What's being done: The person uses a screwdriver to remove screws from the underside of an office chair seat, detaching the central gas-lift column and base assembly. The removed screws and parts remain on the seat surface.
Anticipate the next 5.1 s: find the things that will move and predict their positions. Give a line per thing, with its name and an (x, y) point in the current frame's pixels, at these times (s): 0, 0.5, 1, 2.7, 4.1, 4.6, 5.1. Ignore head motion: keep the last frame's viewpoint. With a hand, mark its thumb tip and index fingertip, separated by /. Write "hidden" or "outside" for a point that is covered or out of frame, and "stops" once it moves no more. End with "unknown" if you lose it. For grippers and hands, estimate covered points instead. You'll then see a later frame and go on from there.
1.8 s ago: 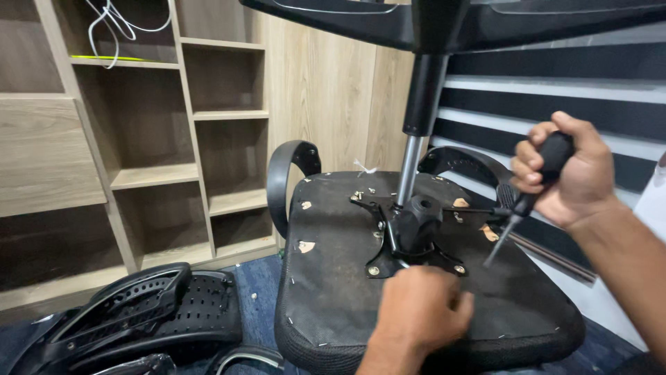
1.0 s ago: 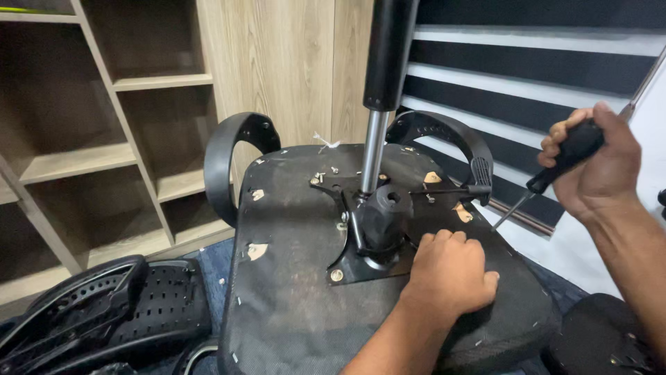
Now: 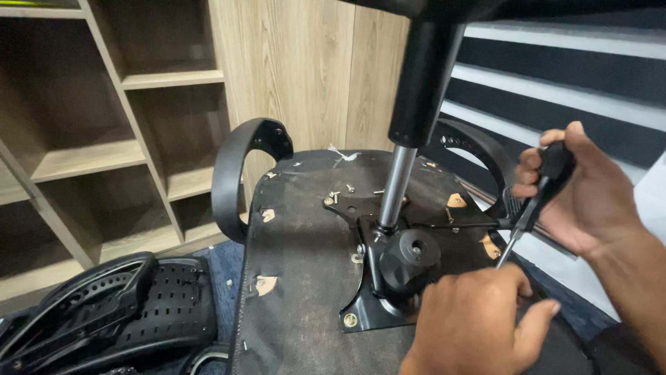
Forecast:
black-handled screwdriver: (537, 202) (486, 236) (288, 256) hidden hidden (356, 291) (403, 325)
black chair seat with gas-lift column and base: (385, 269) (385, 269) (385, 269) (484, 217) (427, 209) (424, 226) (411, 240)
left hand: (555, 308)/(523, 295) (478, 280)/(456, 249) (305, 263)/(286, 274) unknown
right hand: (578, 125)/(552, 151) (524, 161)/(487, 181) (476, 128)/(474, 117) (523, 27)/(525, 36) (484, 60)/(484, 67) (448, 68)/(451, 73) (438, 95)/(439, 99)

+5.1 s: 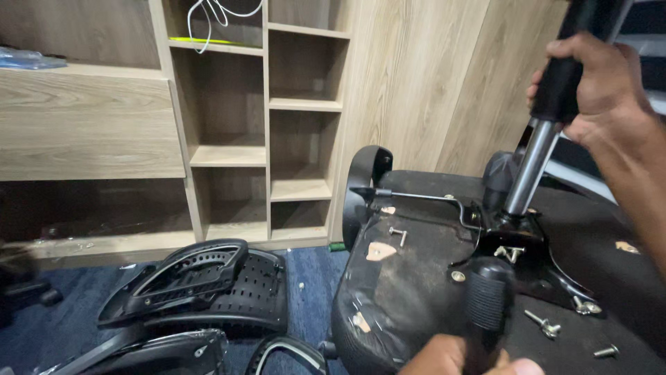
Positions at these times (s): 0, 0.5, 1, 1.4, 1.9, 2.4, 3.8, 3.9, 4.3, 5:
black-handled screwdriver: (482, 344) (501, 343) (447, 307) (404, 288) (303, 210) (304, 218) (415, 266) (451, 275) (469, 290) (439, 308)
black chair seat with gas-lift column and base: (505, 245) (495, 234) (493, 230) (495, 236) (490, 303) stops
black office chair with loop armrests: (359, 187) (359, 187) (359, 187) (359, 187) (341, 173) (334, 184) (372, 231) stops
left hand: (521, 346)/(511, 374) (535, 357)/outside (480, 311)/(489, 340) (432, 280)/(434, 294) (321, 202)/(321, 220) (321, 207)/(319, 224) (440, 270)/(423, 288) (474, 283)/(455, 299) (453, 363)/(430, 358) (419, 352)/(416, 331)
right hand: (554, 52)/(553, 58) (557, 58)/(558, 61) (568, 46)/(565, 50) (552, 110)/(552, 100) (589, 257)/(633, 235) (587, 264)/(630, 236) (527, 227)/(503, 199) (511, 226)/(477, 209) (512, 207)/(492, 235) (528, 213)/(495, 254)

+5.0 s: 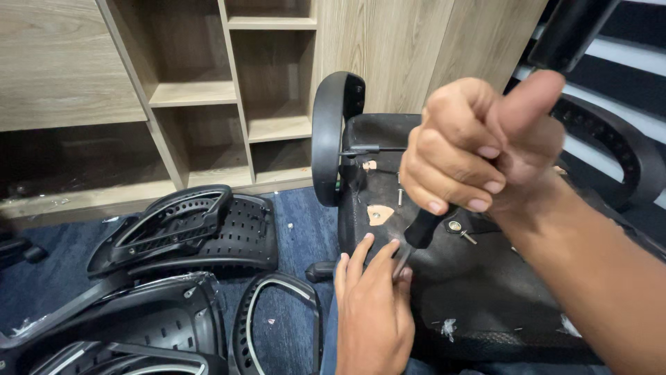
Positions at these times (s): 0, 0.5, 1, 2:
black-handled screwdriver: (425, 224) (389, 209) (395, 204) (421, 212)
right hand: (560, 72)/(501, 148) (371, 90)/(389, 141) (378, 159)/(367, 128) (447, 171)/(417, 126)

